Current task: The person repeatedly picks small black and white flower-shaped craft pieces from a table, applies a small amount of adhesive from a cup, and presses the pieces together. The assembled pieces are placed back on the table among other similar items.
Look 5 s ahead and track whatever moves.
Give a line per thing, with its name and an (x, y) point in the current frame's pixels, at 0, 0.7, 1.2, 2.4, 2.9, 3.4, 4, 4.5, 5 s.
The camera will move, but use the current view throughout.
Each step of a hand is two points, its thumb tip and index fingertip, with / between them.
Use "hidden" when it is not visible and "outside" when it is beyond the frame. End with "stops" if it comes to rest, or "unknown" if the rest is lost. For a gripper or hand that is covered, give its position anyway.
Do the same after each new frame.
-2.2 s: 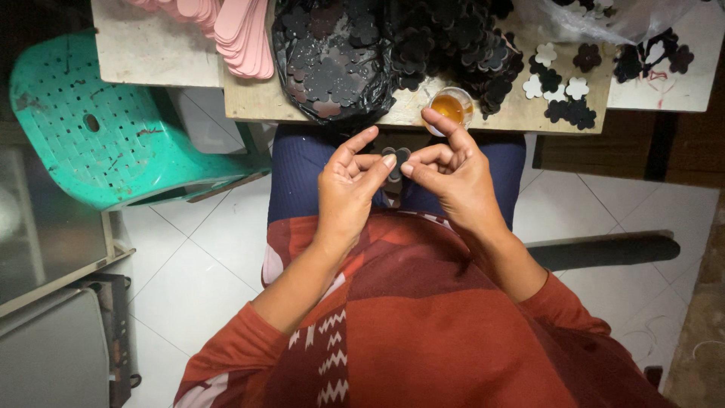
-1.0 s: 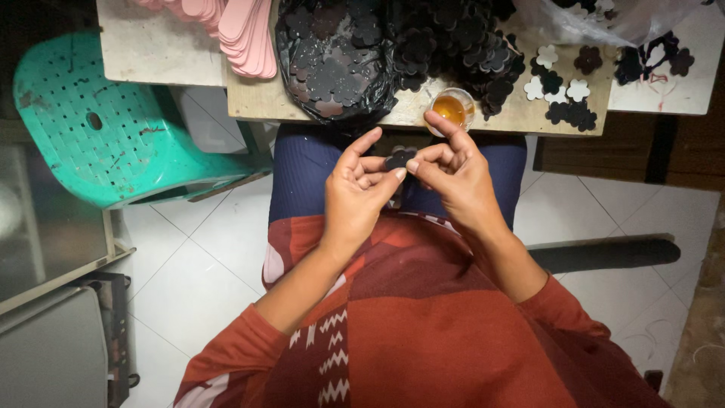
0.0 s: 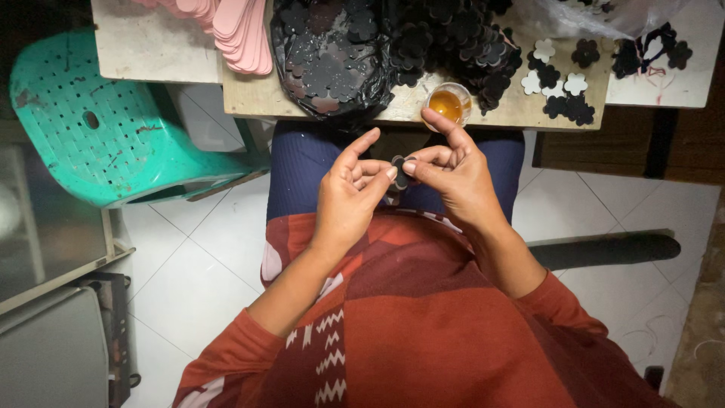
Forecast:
black layered flower piece: (400, 171) (401, 166) (402, 168) (494, 87) (501, 84) (501, 84) (501, 84) hidden hidden
flower cutout with black and white sides: (548, 75) (548, 75) (548, 75) (548, 75) (548, 75) (568, 102) (400, 175) (383, 175) (377, 158)
left hand: (390, 172)/(376, 132) (394, 172)/(374, 132) (402, 174)/(390, 135) (412, 154)/(412, 135) (416, 156)/(417, 138) (424, 159)/(424, 140) (419, 159)/(422, 154) (395, 153)/(399, 154) (389, 146)/(391, 139)
right hand: (410, 166)/(427, 112) (413, 162)/(430, 113) (414, 167)/(428, 114) (515, 89)/(566, 47) (585, 75)/(642, 35) (610, 63)/(664, 34) (476, 138)/(498, 104) (435, 131)/(456, 100) (435, 129)/(456, 98)

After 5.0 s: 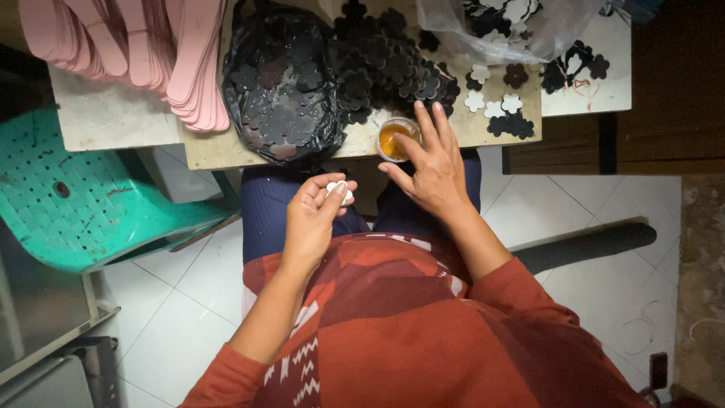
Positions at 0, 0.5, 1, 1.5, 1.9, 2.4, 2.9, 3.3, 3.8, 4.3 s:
flower cutout with black and white sides: (341, 193) (340, 186) (349, 185) (370, 181) (373, 186) (374, 187) (374, 190) (382, 195) (385, 184) (386, 189)
left hand: (341, 186)/(343, 178) (336, 182)/(341, 174) (340, 184)/(342, 169) (351, 186)/(349, 157) (356, 196)/(353, 160) (354, 197)/(350, 159) (352, 198)/(344, 158) (356, 201)/(354, 164) (314, 168)/(317, 178) (266, 141)/(248, 125)
right hand: (380, 166)/(395, 136) (391, 176)/(407, 150) (392, 188)/(408, 163) (419, 208)/(405, 196) (389, 200)/(374, 190) (386, 206)/(370, 195) (392, 216)/(375, 208) (392, 201)/(389, 172) (384, 197)/(387, 159) (383, 199)/(385, 163)

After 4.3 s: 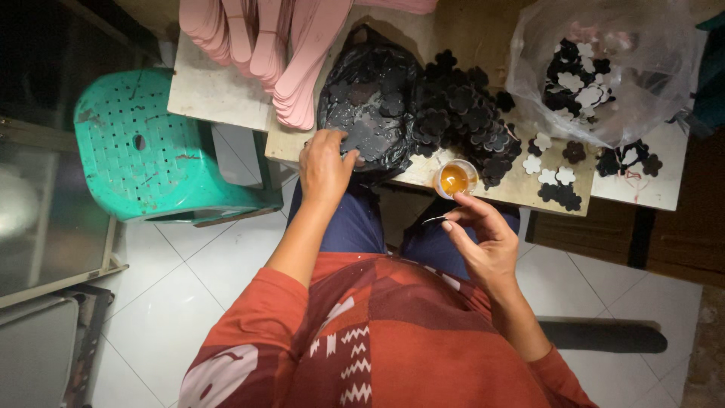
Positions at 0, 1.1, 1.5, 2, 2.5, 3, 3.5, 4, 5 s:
flower cutout with black and white sides: (435, 220) (434, 215) (436, 212) (454, 190) (478, 189) (465, 218) (449, 228) (443, 225) (437, 221)
dark brown flower cutout: hidden (350, 135) (387, 179) (447, 210) (457, 229) (441, 224) stops
left hand: (355, 148)/(346, 131) (354, 129)/(357, 138) (392, 174)/(394, 160) (444, 228)/(446, 223) (457, 226)/(453, 224) (436, 220)/(437, 210) (426, 210)/(442, 201) (425, 211)/(439, 197) (436, 220)/(435, 196)
right hand: (446, 226)/(459, 195) (446, 223)/(457, 194) (447, 222)/(459, 192) (462, 200)/(500, 172) (486, 201)/(532, 173) (481, 226)/(499, 189) (469, 232)/(487, 191) (461, 229)/(478, 191) (455, 225)/(475, 188)

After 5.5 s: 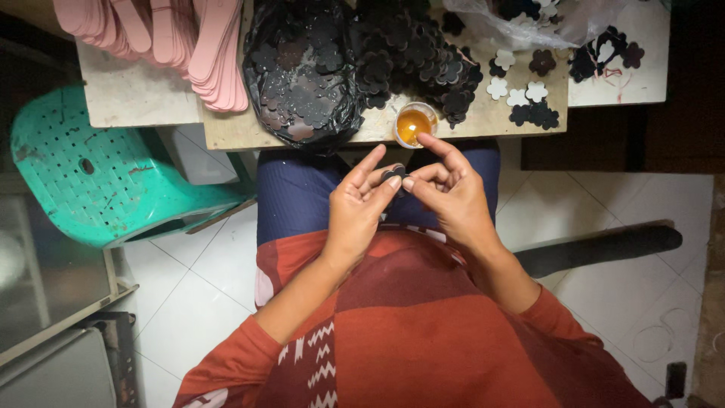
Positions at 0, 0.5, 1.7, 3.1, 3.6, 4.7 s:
flower cutout with black and white sides: (394, 178) (398, 183) (398, 179) (481, 91) (486, 92) hidden
dark brown flower cutout: (394, 178) (398, 183) (398, 178) (481, 91) (486, 92) hidden
flower cutout with black and white sides: (497, 87) (497, 87) (497, 87) (497, 87) (497, 87) (373, 185)
left hand: (394, 182)/(384, 148) (394, 184)/(383, 150) (392, 183)/(383, 157) (400, 173)/(400, 156) (405, 172)/(406, 156) (379, 171)/(380, 166)
right hand: (409, 183)/(422, 138) (412, 183)/(425, 138) (409, 192)/(422, 141) (480, 81)/(525, 39) (532, 79)/(570, 34) (417, 161)/(434, 125)

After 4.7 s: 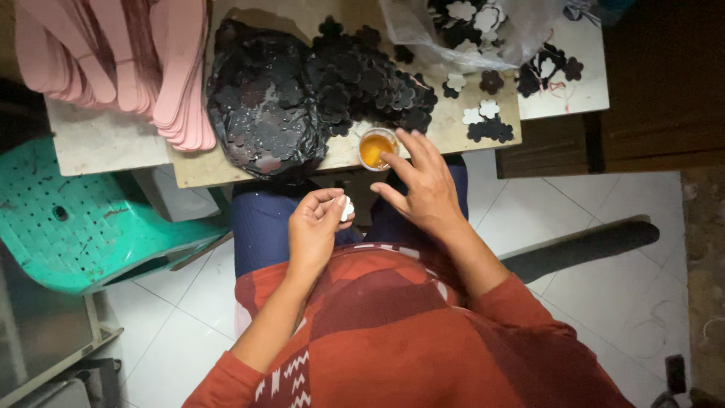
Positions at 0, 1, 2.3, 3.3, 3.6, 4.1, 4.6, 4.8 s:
flower cutout with black and white sides: (346, 209) (339, 195) (363, 201) (379, 214) (378, 201) stops
left hand: (341, 197)/(343, 192) (325, 196)/(325, 182) (339, 208)/(337, 176) (341, 224)/(347, 194) (312, 196)/(315, 171) (267, 141)/(245, 101) (209, 120)/(139, 76) (228, 124)/(213, 105)
right hand: (374, 186)/(385, 151) (364, 194)/(381, 169) (364, 214)/(348, 200) (365, 223)/(365, 182) (363, 216)/(365, 176) (372, 212)/(375, 176) (367, 214)/(367, 179) (364, 212)/(364, 176)

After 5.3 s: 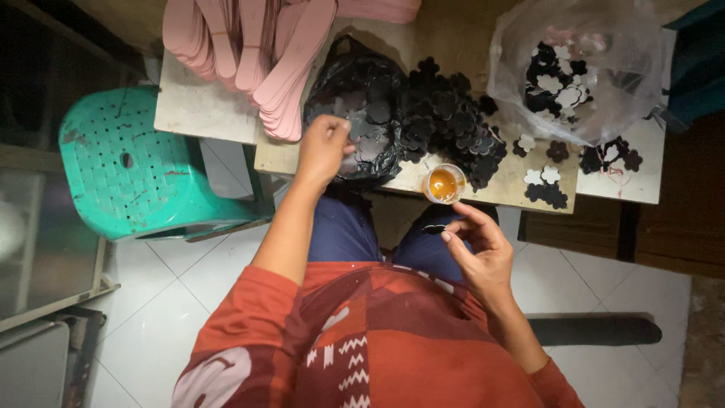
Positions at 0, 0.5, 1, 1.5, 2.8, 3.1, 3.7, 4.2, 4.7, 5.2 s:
flower cutout with black and white sides: (434, 228) (432, 191) (431, 188) (430, 186) (466, 251) (448, 263) (428, 258) (420, 258) stops
dark brown flower cutout: hidden (380, 169) (395, 225) (397, 236) (431, 244) (430, 261) (418, 252) stops
left hand: (357, 113)/(355, 116) (376, 161)/(377, 158) (382, 226)/(391, 218) (388, 240)/(394, 227) (426, 248)/(434, 232) (420, 252)/(439, 248) (403, 239)/(421, 226) (403, 242)/(420, 229) (407, 248)/(413, 227) (416, 256)/(411, 226)
right hand: (446, 238)/(457, 206) (440, 199)/(462, 170) (420, 164)/(448, 129) (442, 196)/(480, 160) (481, 260)/(497, 221) (465, 268)/(477, 226) (443, 261)/(459, 219) (435, 262)/(450, 220) stops

